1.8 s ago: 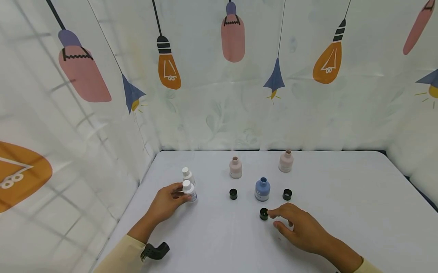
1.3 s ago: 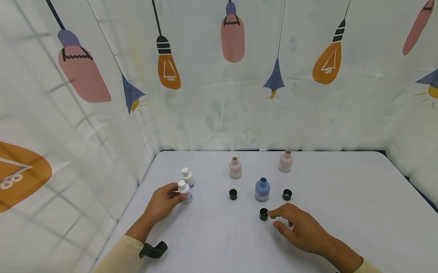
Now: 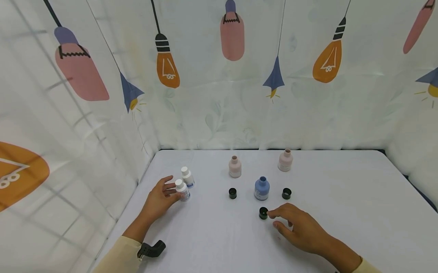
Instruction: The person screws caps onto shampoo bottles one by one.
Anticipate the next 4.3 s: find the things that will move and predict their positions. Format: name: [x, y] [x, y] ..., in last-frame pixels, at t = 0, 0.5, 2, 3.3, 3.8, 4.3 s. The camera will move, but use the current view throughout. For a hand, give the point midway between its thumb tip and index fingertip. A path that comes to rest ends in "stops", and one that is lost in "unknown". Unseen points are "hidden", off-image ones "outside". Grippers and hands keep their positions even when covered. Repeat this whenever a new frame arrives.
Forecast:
left hand: [169, 186] [167, 176] [225, 189] [248, 189] [253, 189] [256, 189]

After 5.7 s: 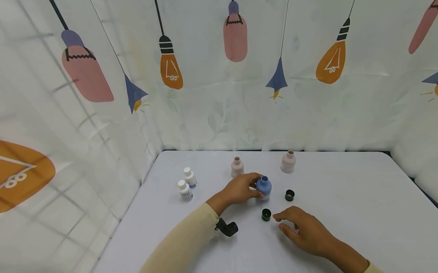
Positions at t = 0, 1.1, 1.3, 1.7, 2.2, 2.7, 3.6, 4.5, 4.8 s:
blue shampoo bottle: [264, 188] [248, 202] [246, 205] [246, 216] [250, 224] stops
left hand: [259, 189] [243, 203] [241, 207] [241, 217] [245, 225] [243, 228] stops
right hand: [272, 226] [272, 225] [273, 225] [272, 224] [271, 223] [269, 220] [262, 217] [266, 217] [266, 216]

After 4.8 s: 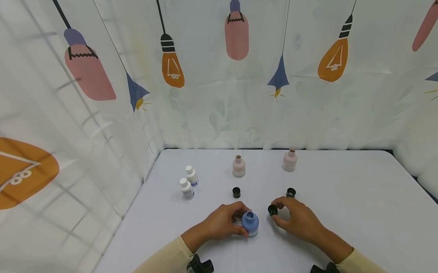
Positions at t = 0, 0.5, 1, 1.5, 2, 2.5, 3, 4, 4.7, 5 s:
black bottle cap: [272, 210] [271, 209] [269, 210] [266, 213] [263, 215] [262, 215] [261, 214] [252, 214] stops
right hand: [268, 214] [266, 212] [264, 215] [260, 217] [257, 219] [254, 220] [253, 218] [244, 216] [242, 221] [242, 220]

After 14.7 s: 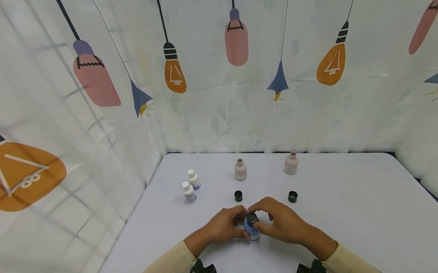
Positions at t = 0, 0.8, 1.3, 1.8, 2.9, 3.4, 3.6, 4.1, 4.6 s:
blue shampoo bottle: [252, 228] [252, 228] [252, 228] [252, 227] [238, 213] [229, 208] [226, 207] [218, 205] [213, 205]
black bottle cap: [253, 219] [252, 219] [252, 219] [253, 218] [236, 202] [227, 198] [224, 198] [216, 196] [210, 195]
left hand: [245, 231] [245, 231] [245, 231] [246, 228] [231, 213] [222, 207] [219, 207] [211, 205] [207, 205]
right hand: [246, 222] [245, 222] [245, 222] [246, 221] [260, 217] stops

